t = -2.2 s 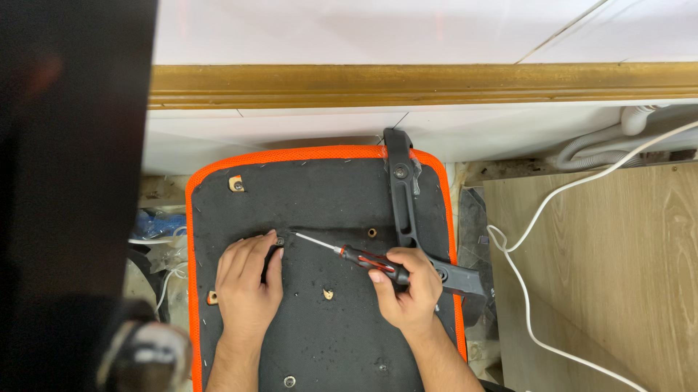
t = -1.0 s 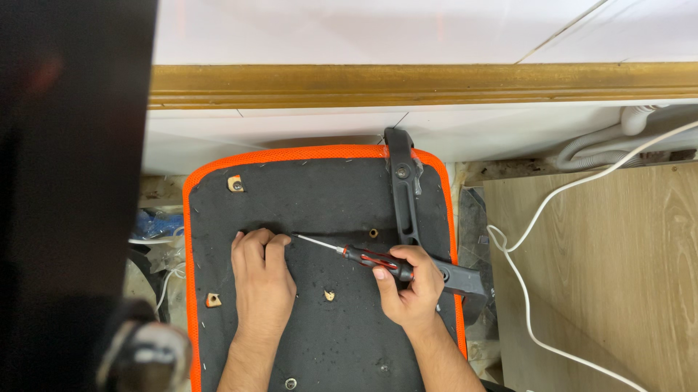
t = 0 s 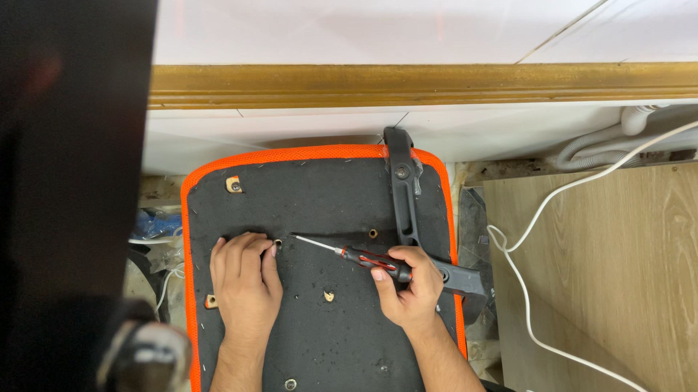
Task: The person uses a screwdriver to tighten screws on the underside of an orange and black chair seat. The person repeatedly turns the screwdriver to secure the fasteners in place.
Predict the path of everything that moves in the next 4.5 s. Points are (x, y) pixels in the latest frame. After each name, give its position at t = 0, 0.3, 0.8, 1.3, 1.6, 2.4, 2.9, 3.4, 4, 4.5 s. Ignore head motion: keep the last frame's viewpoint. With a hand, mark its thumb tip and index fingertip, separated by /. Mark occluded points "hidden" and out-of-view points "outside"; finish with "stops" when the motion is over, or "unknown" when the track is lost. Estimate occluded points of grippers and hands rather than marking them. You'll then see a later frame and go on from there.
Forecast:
red and black screwdriver: (353, 255) (353, 255) (352, 255) (352, 255) (352, 255) (355, 269) (353, 265) stops
small dark screw: hidden hidden (284, 245) (269, 244) (276, 244) (284, 246) stops
left hand: (271, 246)/(266, 241) (274, 251)/(270, 240) (283, 253)/(279, 247) (267, 249)/(265, 246) (274, 250)/(269, 250) (281, 252)/(279, 234) stops
right hand: (376, 265)/(395, 252) (375, 266)/(394, 253) (374, 265)/(394, 252) (374, 266)/(394, 253) (373, 265)/(393, 252) (383, 277)/(400, 262) (376, 275)/(396, 261) (362, 287)/(393, 264) (378, 284)/(394, 262) (371, 281)/(387, 266)

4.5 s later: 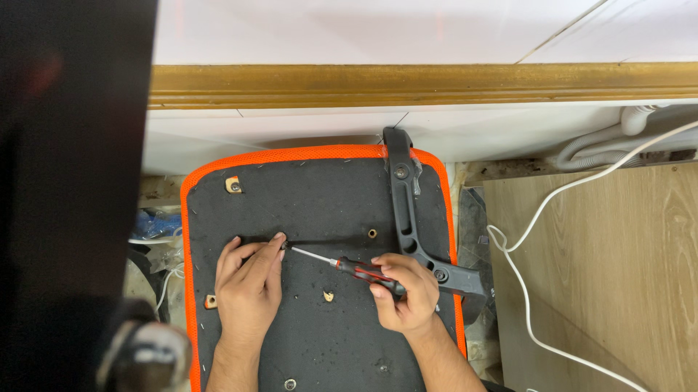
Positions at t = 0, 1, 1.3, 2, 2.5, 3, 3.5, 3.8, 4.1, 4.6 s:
right hand: (370, 280)/(387, 265) (373, 273)/(394, 253) (377, 273)/(394, 253) (368, 279)/(385, 259) (364, 287)/(389, 261) (369, 286)/(390, 263) (374, 288)/(391, 267) (371, 284)/(394, 262) stops

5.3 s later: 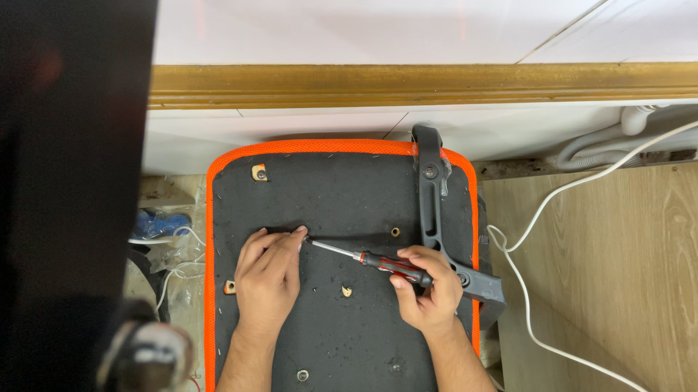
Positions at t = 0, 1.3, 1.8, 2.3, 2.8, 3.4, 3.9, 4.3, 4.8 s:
red and black screwdriver: (371, 259) (366, 265) (359, 278) (361, 274) (362, 271) (365, 271) (366, 267) (366, 268) (363, 272)
right hand: (393, 273)/(416, 257) (390, 284)/(415, 266) (378, 304)/(395, 294) (379, 295)/(404, 283) (380, 292)/(407, 278) (386, 296)/(411, 273) (392, 285)/(414, 272) (389, 289)/(411, 275) (384, 294)/(408, 284)

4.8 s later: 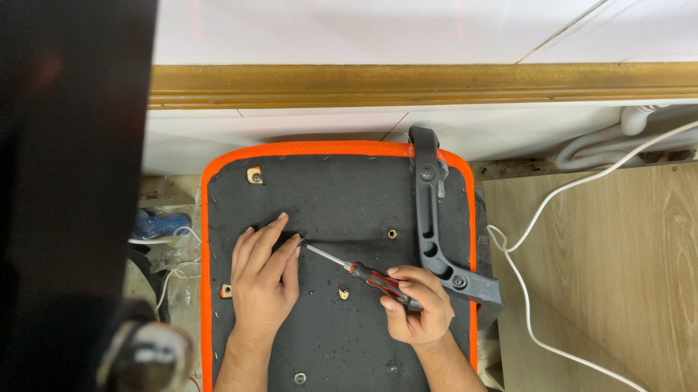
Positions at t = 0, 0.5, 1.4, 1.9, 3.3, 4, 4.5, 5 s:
red and black screwdriver: (362, 272) (375, 263) (398, 281) (377, 283) (376, 268) (377, 258) (383, 266) (379, 262)
right hand: (384, 294)/(407, 284) (400, 284)/(423, 272) (437, 281)/(456, 259) (404, 282)/(427, 264) (398, 281)/(429, 267) (402, 276)/(432, 265) (412, 274)/(437, 265) (405, 274)/(433, 264)

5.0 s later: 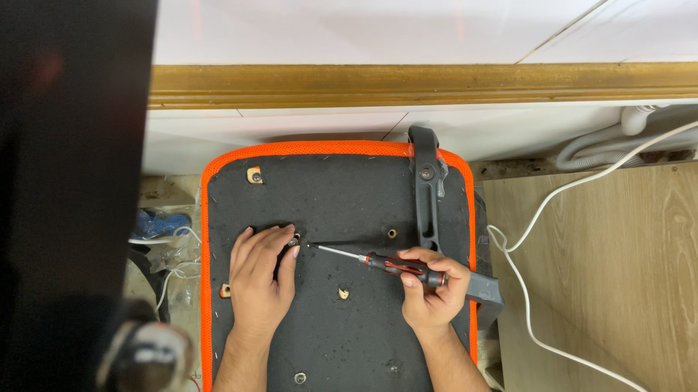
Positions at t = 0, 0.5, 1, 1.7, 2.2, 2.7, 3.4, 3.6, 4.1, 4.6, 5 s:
left hand: (295, 246)/(291, 231) (296, 251)/(298, 238) (300, 253)/(300, 243) stops

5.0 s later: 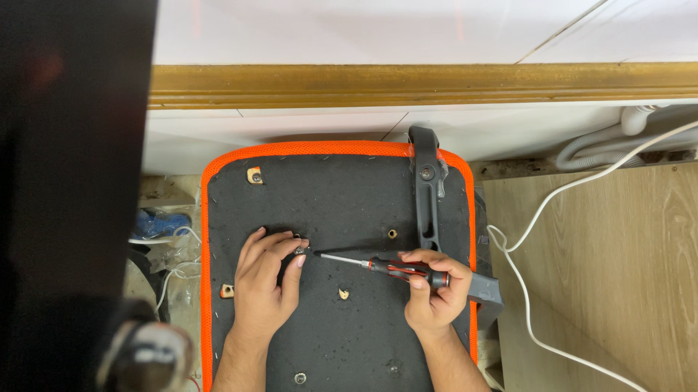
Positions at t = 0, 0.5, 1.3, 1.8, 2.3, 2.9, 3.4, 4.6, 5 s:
red and black screwdriver: (382, 266) (382, 257) (377, 262) (385, 255) (379, 255) (374, 255) (372, 254) (367, 273) (367, 272)
small dark screw: (300, 250) (300, 251) (300, 251) (287, 244) (290, 242) (291, 245) (292, 247) (305, 247) (303, 245)
left hand: (302, 253)/(299, 244) (301, 253)/(300, 243) (302, 253)/(300, 243) (288, 248)/(284, 237) (285, 244)/(289, 236) (284, 263)/(286, 244) (289, 251)/(286, 241) (297, 247)/(300, 235) (298, 247)/(301, 233)
right hand: (413, 276)/(435, 264) (414, 272)/(435, 263) (409, 270)/(431, 261) (417, 273)/(439, 262) (409, 270)/(431, 262) (404, 272)/(422, 260) (399, 270)/(416, 259) (402, 300)/(414, 286) (398, 297)/(412, 287)

